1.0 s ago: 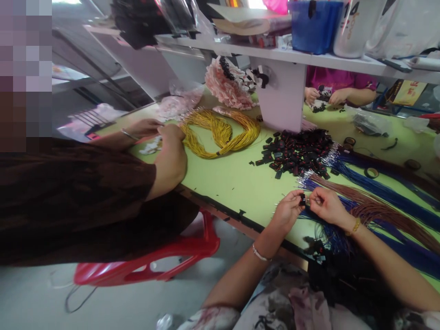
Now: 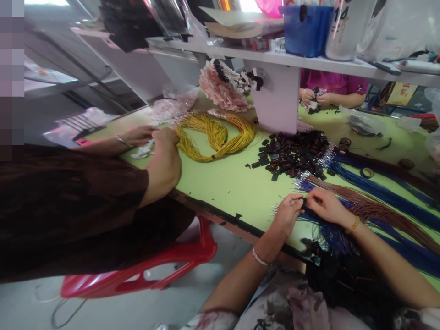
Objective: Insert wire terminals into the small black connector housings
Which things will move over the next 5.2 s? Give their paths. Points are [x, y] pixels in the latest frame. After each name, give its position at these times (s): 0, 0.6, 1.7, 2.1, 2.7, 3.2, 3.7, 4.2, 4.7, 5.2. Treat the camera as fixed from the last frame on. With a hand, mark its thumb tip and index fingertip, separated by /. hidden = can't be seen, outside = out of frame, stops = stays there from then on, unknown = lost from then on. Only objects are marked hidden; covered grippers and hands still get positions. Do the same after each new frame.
small black connector housing: hidden hidden hidden hidden hidden hidden hidden hidden [270, 174] [283, 196]
brown wire with metal terminal: hidden [339, 190] [331, 201] [330, 202] [329, 205] [330, 205] [332, 204] hidden hidden hidden
left hand: [305, 200]/[302, 197] [305, 199]/[303, 197] [305, 194]/[303, 190] [304, 194]/[303, 190] [306, 196]/[303, 192] [308, 198]/[304, 193] [313, 208]/[313, 202] [315, 211]/[323, 207] [273, 178]/[275, 174] [282, 192]/[280, 188]
right hand: [311, 198]/[311, 203] [325, 182]/[327, 184] [313, 196]/[314, 198] [313, 197]/[314, 199] [312, 199]/[313, 201] [313, 198]/[313, 201] [314, 195]/[315, 201] unknown

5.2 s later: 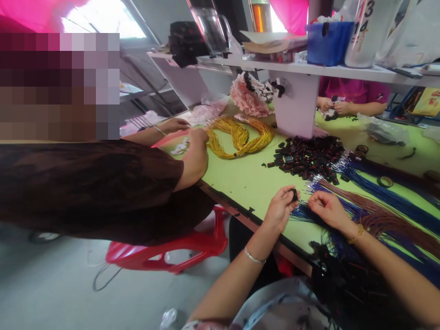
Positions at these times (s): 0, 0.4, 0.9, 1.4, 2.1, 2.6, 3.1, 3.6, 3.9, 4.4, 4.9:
small black connector housing: [294, 195] [304, 201] [285, 188] [310, 199] [311, 206] stops
brown wire with metal terminal: hidden hidden hidden hidden hidden [347, 199] [346, 197] [334, 195] [335, 209] [336, 214] [335, 214]
left hand: [294, 191]/[292, 188] [305, 196]/[304, 192] [288, 188]/[285, 184] [310, 196]/[311, 192] [313, 200]/[310, 199] [312, 197]/[310, 197] [313, 198]/[312, 196] stops
right hand: [309, 203]/[312, 208] [312, 199]/[313, 205] [318, 197]/[319, 203] [321, 205]/[323, 210] [316, 207]/[318, 214] [331, 195]/[331, 195] [334, 192]/[334, 195] [316, 190]/[316, 193] [320, 204]/[321, 206] [318, 207]/[318, 209] [316, 206]/[318, 210]

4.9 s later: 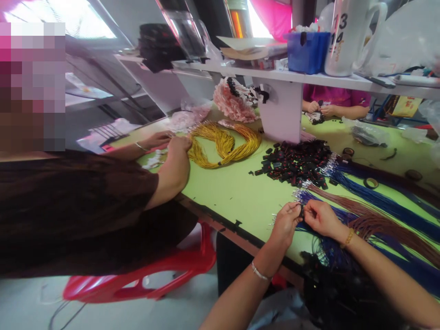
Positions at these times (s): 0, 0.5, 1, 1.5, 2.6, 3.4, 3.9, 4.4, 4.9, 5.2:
small black connector housing: [301, 212] [305, 209] [305, 210] [305, 211] [303, 210] [306, 214] [309, 220] hidden hidden hidden
brown wire with metal terminal: hidden [341, 200] [340, 199] [333, 192] [329, 218] [329, 220] [335, 210] hidden hidden hidden
left hand: [304, 208]/[300, 207] [307, 205]/[304, 204] [307, 207]/[304, 206] [307, 207]/[305, 207] [305, 208]/[304, 205] [308, 210]/[305, 208] [318, 223]/[319, 218] [310, 215]/[314, 205] [261, 182]/[264, 181] [267, 183]/[267, 175]
right hand: [307, 214]/[309, 218] [328, 193]/[328, 195] [329, 193]/[329, 195] [318, 185]/[318, 189] [312, 212]/[314, 215] [312, 213]/[313, 217] [316, 202]/[318, 209] [307, 220]/[307, 221] [308, 217]/[308, 222] [307, 212]/[309, 216]

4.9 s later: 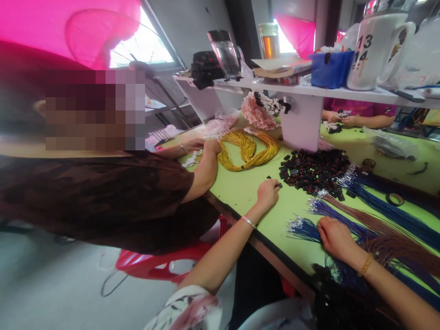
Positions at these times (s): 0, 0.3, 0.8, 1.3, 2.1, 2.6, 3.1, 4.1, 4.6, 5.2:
small black connector housing: [278, 185] [277, 185] [302, 213] [309, 220] [311, 228] [309, 221] [312, 229] [313, 223] stops
brown wire with metal terminal: hidden hidden hidden hidden hidden hidden [352, 220] [341, 235] [341, 236] [341, 239]
left hand: [278, 187]/[280, 186] [283, 188]/[284, 181] [302, 213]/[304, 202] [308, 219]/[309, 213] [312, 225]/[310, 219] [314, 224]/[314, 217] [316, 235]/[318, 230] [313, 221]/[314, 214] [314, 222]/[317, 213] [318, 224]/[317, 215]
right hand: [322, 228]/[322, 233] [321, 222]/[323, 227] [316, 221]/[318, 225] [320, 226]/[322, 233] [317, 229]/[319, 236] [325, 218]/[324, 223] [338, 210]/[338, 214] [324, 226]/[326, 231] [323, 227]/[327, 233] [322, 227]/[323, 233]

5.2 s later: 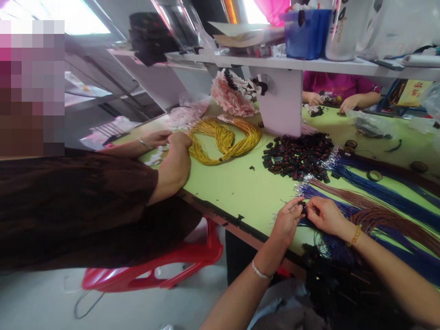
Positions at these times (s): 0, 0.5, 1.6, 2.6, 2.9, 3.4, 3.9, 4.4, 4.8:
small black connector housing: hidden hidden hidden hidden hidden hidden [282, 172] [273, 178] [268, 188]
brown wire with metal terminal: hidden [344, 194] [331, 210] [331, 214] [331, 213] hidden hidden hidden hidden
left hand: [305, 207]/[304, 198] [308, 203]/[307, 197] [305, 205]/[304, 199] [309, 209]/[307, 202] [309, 208]/[307, 202] [372, 316]/[385, 301] [284, 174]/[286, 168] [275, 182]/[276, 175] [274, 194]/[271, 184]
right hand: [309, 209]/[311, 215] [328, 188]/[328, 188] [313, 202]/[315, 207] [313, 207]/[316, 212] [313, 207]/[316, 212] [308, 211]/[310, 213] [307, 211]/[307, 215] [307, 211]/[307, 214] [302, 206]/[304, 210]

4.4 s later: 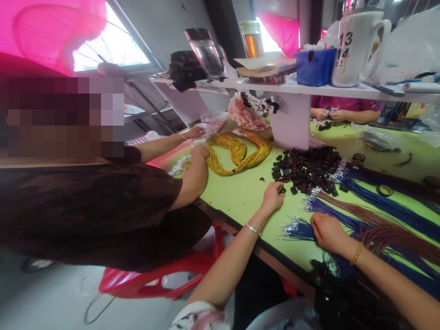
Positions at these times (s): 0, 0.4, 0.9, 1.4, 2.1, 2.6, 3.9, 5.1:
small black connector housing: [281, 190] [278, 200] [295, 217] [298, 223] [302, 224] [307, 228] [307, 220] [313, 218]
brown wire with metal terminal: hidden hidden hidden hidden hidden [345, 213] [333, 228] [337, 228]
left hand: [284, 193]/[285, 186] [283, 205]/[280, 195] [295, 217]/[296, 210] [298, 222]/[299, 216] [304, 223]/[301, 219] [311, 223]/[308, 222] [308, 219]/[307, 214] [315, 216]/[311, 213]
right hand: [315, 224]/[315, 227] [311, 219]/[313, 223] [306, 222]/[308, 226] [308, 227]/[306, 231] [307, 226]/[309, 232] [332, 207]/[332, 210] [316, 222]/[320, 226] [328, 205]/[328, 207]

